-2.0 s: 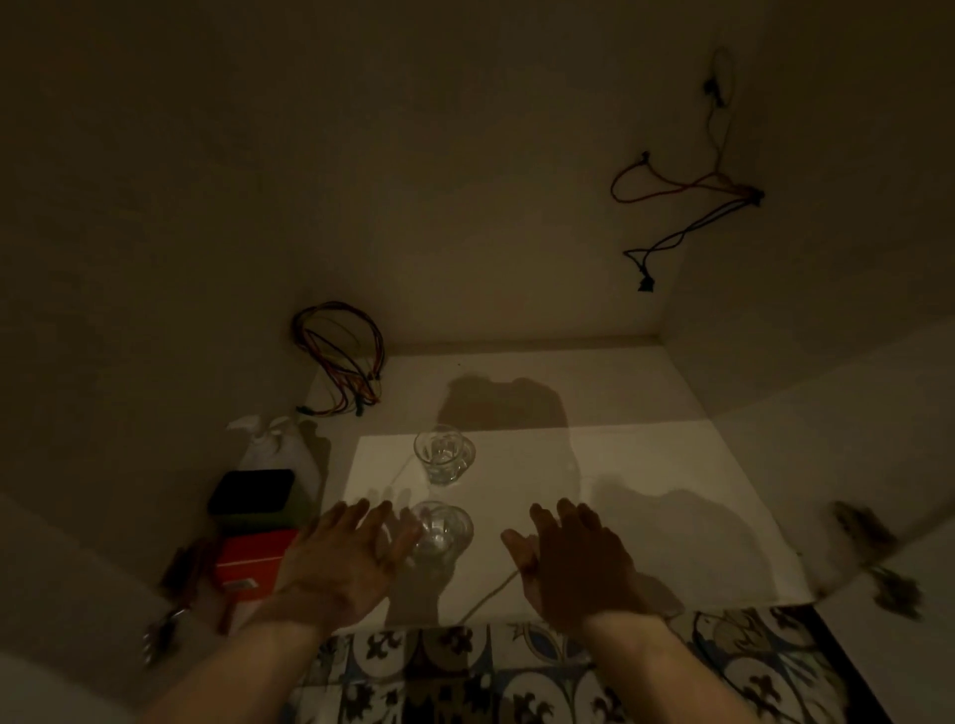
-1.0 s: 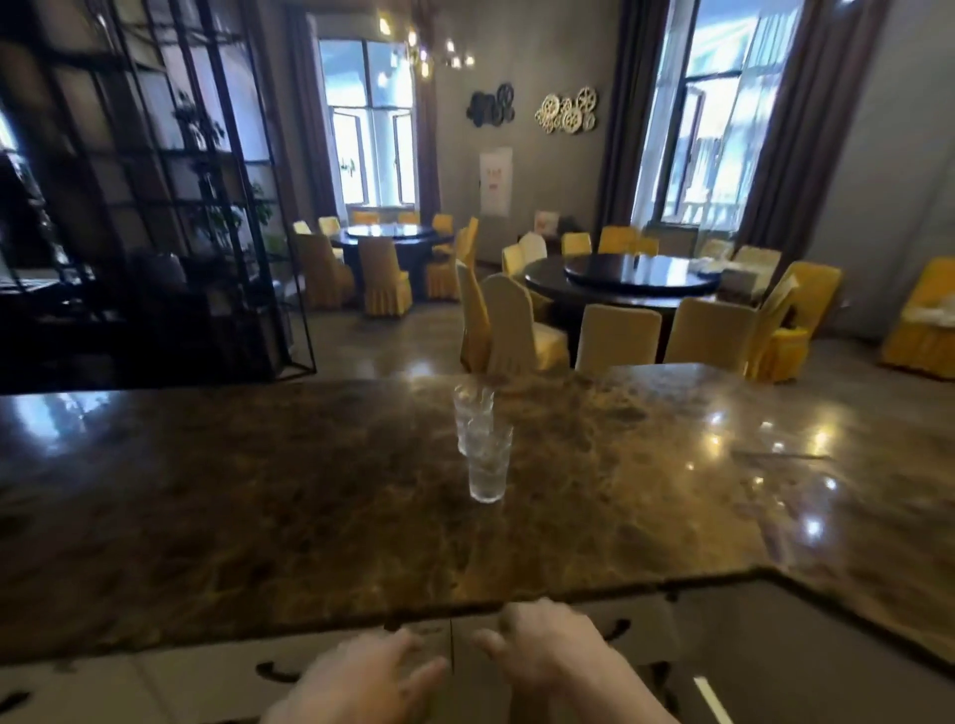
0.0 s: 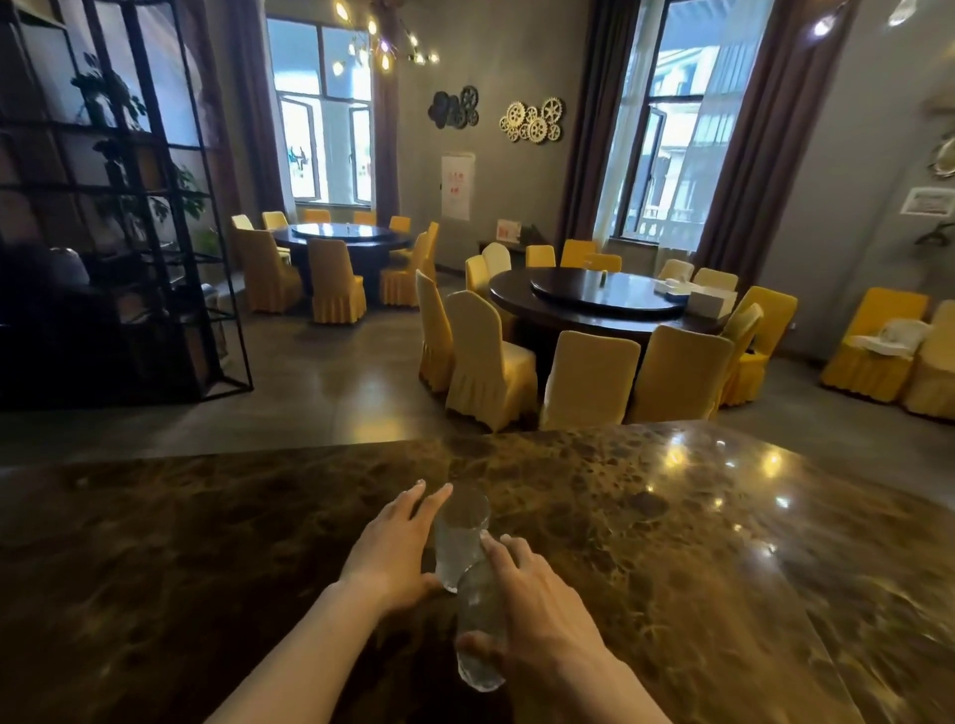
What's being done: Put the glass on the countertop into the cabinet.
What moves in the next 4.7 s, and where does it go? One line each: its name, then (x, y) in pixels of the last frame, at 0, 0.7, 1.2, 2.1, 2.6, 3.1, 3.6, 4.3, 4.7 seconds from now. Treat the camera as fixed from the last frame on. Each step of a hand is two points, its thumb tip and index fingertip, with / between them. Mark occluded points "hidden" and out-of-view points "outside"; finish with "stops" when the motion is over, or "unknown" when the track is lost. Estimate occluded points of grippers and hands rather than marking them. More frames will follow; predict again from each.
tall clear drinking glass: (480, 627) (496, 661) outside outside outside outside outside stops
tall clear drinking glass: (460, 534) (432, 571) outside outside outside outside outside stops
left hand: (449, 578)/(448, 478) (447, 594)/(448, 506) outside outside outside outside outside outside outside
right hand: (456, 639)/(480, 524) (486, 688)/(481, 574) outside outside outside outside outside outside outside

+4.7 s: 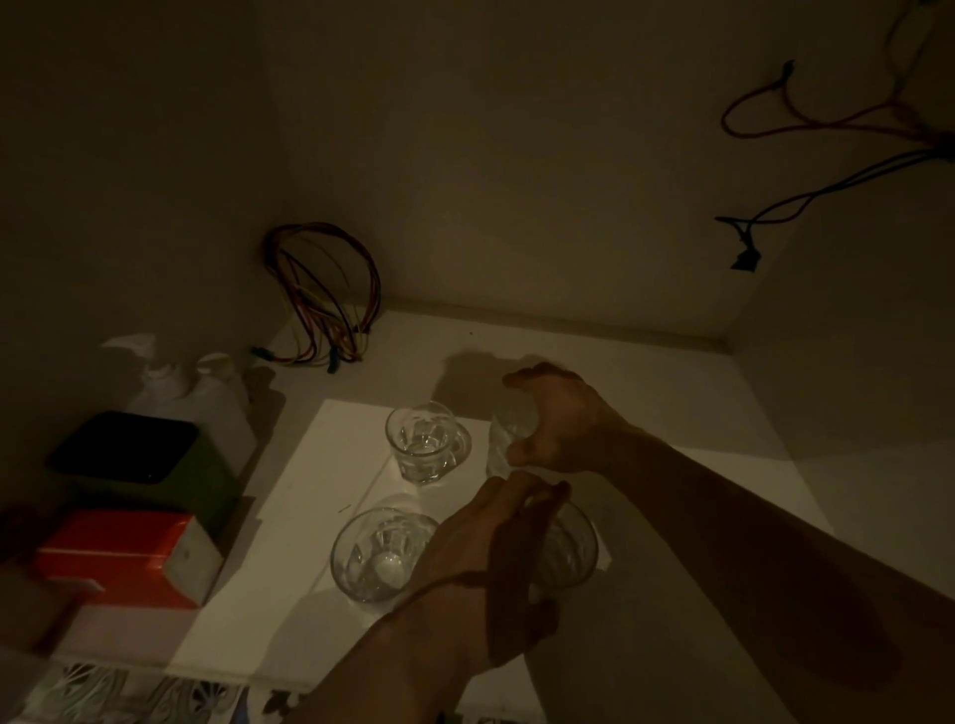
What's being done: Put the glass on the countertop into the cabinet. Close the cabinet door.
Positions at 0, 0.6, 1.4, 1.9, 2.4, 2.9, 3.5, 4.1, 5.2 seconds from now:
tall clear drinking glass: (513, 436) (534, 431) (534, 431) (534, 431) (534, 431) (534, 431) (534, 431) (534, 431) hidden
left hand: (563, 618)/(572, 478) (587, 613)/(564, 462) (546, 519)/(490, 424) unknown
right hand: (503, 455)/(506, 372) (503, 406)/(527, 350) (569, 455)/(594, 419) unknown

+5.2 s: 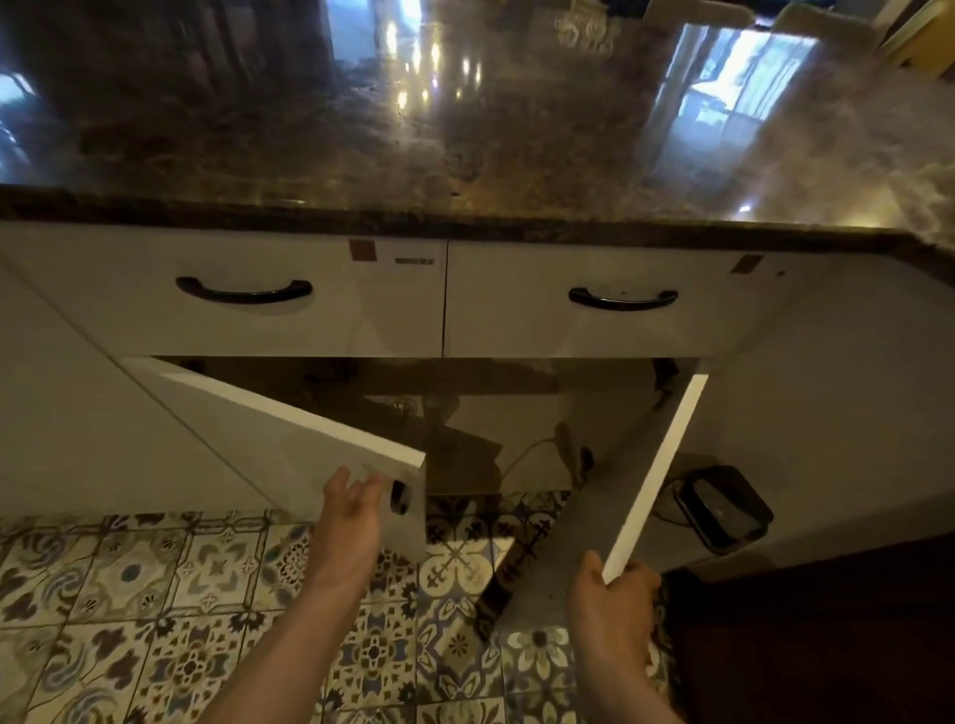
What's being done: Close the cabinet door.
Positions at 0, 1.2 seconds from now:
white left-hinged cabinet door: (306, 455) (307, 431)
white right-hinged cabinet door: (619, 500) (567, 424)
left hand: (374, 471)/(348, 460) (398, 389)/(403, 391)
right hand: (592, 554)/(618, 566) (492, 362)/(482, 363)

